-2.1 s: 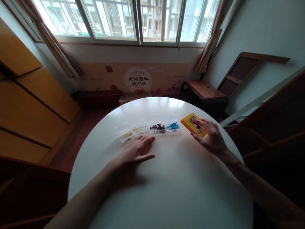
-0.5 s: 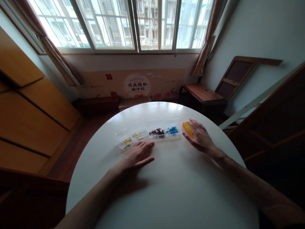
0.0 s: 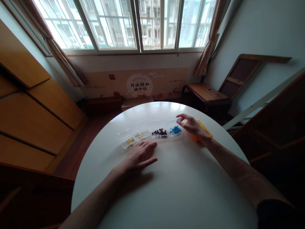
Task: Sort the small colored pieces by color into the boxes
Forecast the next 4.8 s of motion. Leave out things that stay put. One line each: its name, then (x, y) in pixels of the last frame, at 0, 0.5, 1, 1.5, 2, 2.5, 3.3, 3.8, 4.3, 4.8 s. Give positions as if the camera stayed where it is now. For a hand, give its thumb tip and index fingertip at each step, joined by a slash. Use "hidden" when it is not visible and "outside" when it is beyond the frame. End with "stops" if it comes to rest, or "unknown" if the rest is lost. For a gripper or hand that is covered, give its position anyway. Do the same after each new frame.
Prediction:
yellow-orange card box: (200, 130) (200, 130) (200, 130) (200, 130) (200, 130) (190, 135) stops
clear box of blue pieces: (175, 130) (176, 140) (169, 149) (185, 134) (193, 126) (185, 126) stops
left hand: (156, 159)/(158, 145) (157, 160)/(158, 145) (160, 159)/(164, 148) (160, 161)/(162, 144) (160, 161)/(162, 145) (159, 161)/(162, 146) (160, 161)/(162, 146) (160, 161)/(162, 145) (158, 155)/(158, 137) (157, 156)/(160, 142)
right hand: (177, 121)/(176, 117) (183, 139)/(176, 134) (175, 157)/(168, 151) (190, 140)/(186, 128) (197, 131)/(192, 120) (189, 132)/(185, 120) (193, 130)/(188, 119) (194, 128)/(189, 116) (165, 127)/(166, 112) (162, 129)/(158, 127)

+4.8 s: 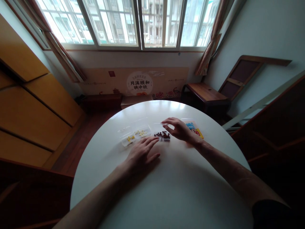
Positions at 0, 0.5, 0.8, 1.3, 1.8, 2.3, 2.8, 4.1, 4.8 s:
clear box of dark pieces: (162, 135) (162, 139) (164, 138) (167, 142) (194, 135) (194, 133) (194, 133) (195, 130) (195, 130)
clear box for pale yellow pieces: (142, 133) (142, 133) (142, 133) (142, 133) (142, 133) (142, 133) (142, 133) (156, 138) (158, 139)
left hand: (159, 154)/(162, 139) (157, 149)/(157, 138) (158, 152)/(162, 138) (158, 154)/(161, 140) (158, 154)/(161, 141) (158, 154)/(161, 141) (156, 149)/(158, 139) (159, 151)/(165, 143) (155, 144)/(155, 142)
right hand: (164, 126)/(160, 125) (167, 139)/(160, 134) (168, 143)/(160, 137) (169, 147)/(165, 141) (199, 141)/(193, 135) (199, 137)/(193, 132) (189, 142)/(184, 139) (166, 148)/(167, 126) (165, 150)/(163, 141)

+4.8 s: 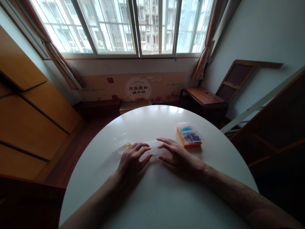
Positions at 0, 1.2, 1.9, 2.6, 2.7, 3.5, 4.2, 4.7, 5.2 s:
clear box for pale yellow pieces: (153, 148) (187, 126) (190, 128) (190, 130) stops
small clear box for bright yellow pieces: (124, 148) (124, 148) (124, 148) (124, 148) (124, 148) (125, 145) (153, 152) (155, 153) (180, 128)
left hand: (150, 154)/(151, 151) (147, 153)/(150, 144) (149, 152)/(151, 144) (148, 152)/(150, 144) (148, 152)/(150, 144) (130, 144)/(126, 134) (149, 154)/(155, 148) (153, 157)/(155, 147) (152, 159)/(152, 146)
right hand: (161, 159)/(158, 150) (185, 130)/(192, 126) (189, 134)/(190, 122) (188, 136)/(186, 122) (187, 135)/(185, 121) (161, 174)/(152, 154) (160, 163)/(155, 149) (160, 159)/(157, 153) (185, 133)/(181, 123)

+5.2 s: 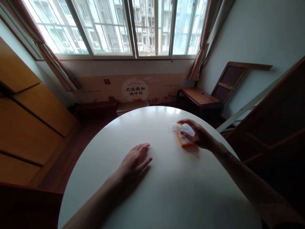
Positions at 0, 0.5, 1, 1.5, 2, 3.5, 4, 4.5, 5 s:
small clear box for bright yellow pieces: (177, 128) (188, 126) (189, 126) (189, 126) (189, 126) (189, 126) (190, 126) (189, 128) (156, 155)
left hand: (151, 159)/(151, 146) (150, 161)/(151, 148) (150, 161)/(151, 148) (152, 161)/(153, 146) (163, 173)/(162, 148) (164, 178)/(161, 151) (155, 161)/(155, 152) stops
right hand: (182, 132)/(179, 123) (194, 129)/(190, 120) (194, 130)/(191, 120) (190, 145)/(185, 138) (173, 171)/(166, 148) (171, 172)/(165, 151) (190, 135)/(186, 123) (186, 132)/(183, 122) (156, 163)/(154, 152)

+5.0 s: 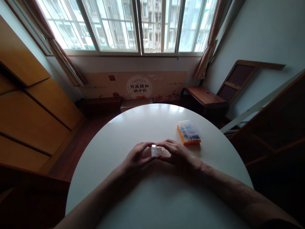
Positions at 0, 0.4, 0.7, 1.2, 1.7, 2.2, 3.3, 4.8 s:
left hand: (156, 157)/(156, 146) (157, 156)/(156, 145) (156, 155)/(155, 145) (156, 154)/(157, 145) (156, 152)/(157, 143) (156, 153)/(157, 144) (157, 154)/(156, 142) (150, 150)/(155, 143)
right hand: (157, 158)/(155, 147) (161, 155)/(155, 146) (160, 154)/(154, 147) (161, 153)/(155, 145) (161, 153)/(156, 146) (163, 152)/(158, 149) (166, 147)/(159, 143) (167, 146)/(163, 149)

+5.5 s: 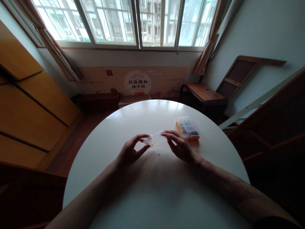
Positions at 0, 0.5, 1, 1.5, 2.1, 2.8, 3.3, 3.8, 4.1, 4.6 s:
clear box for pale yellow pieces: (189, 124) (189, 124) (187, 125) (187, 125) (159, 147) (156, 148) (154, 142) (155, 141) (154, 140) (153, 139)
small clear box for bright yellow pieces: (152, 140) (150, 143) (136, 131) (134, 132) stops
left hand: (149, 146)/(148, 136) (151, 149)/(150, 137) (136, 133)/(131, 129) (132, 132)/(127, 128) (155, 152)/(153, 138) (154, 154)/(154, 139) (150, 149)/(150, 134) (147, 148)/(150, 134) (144, 145)/(150, 133) (148, 149)/(148, 130)
right hand: (168, 139)/(161, 135) (164, 141)/(160, 131) (177, 129)/(180, 118) (183, 125)/(184, 116) (158, 154)/(154, 145) (161, 148)/(155, 143) (167, 140)/(162, 136) (168, 141)/(163, 135) (167, 141)/(165, 137) (165, 143)/(164, 138)

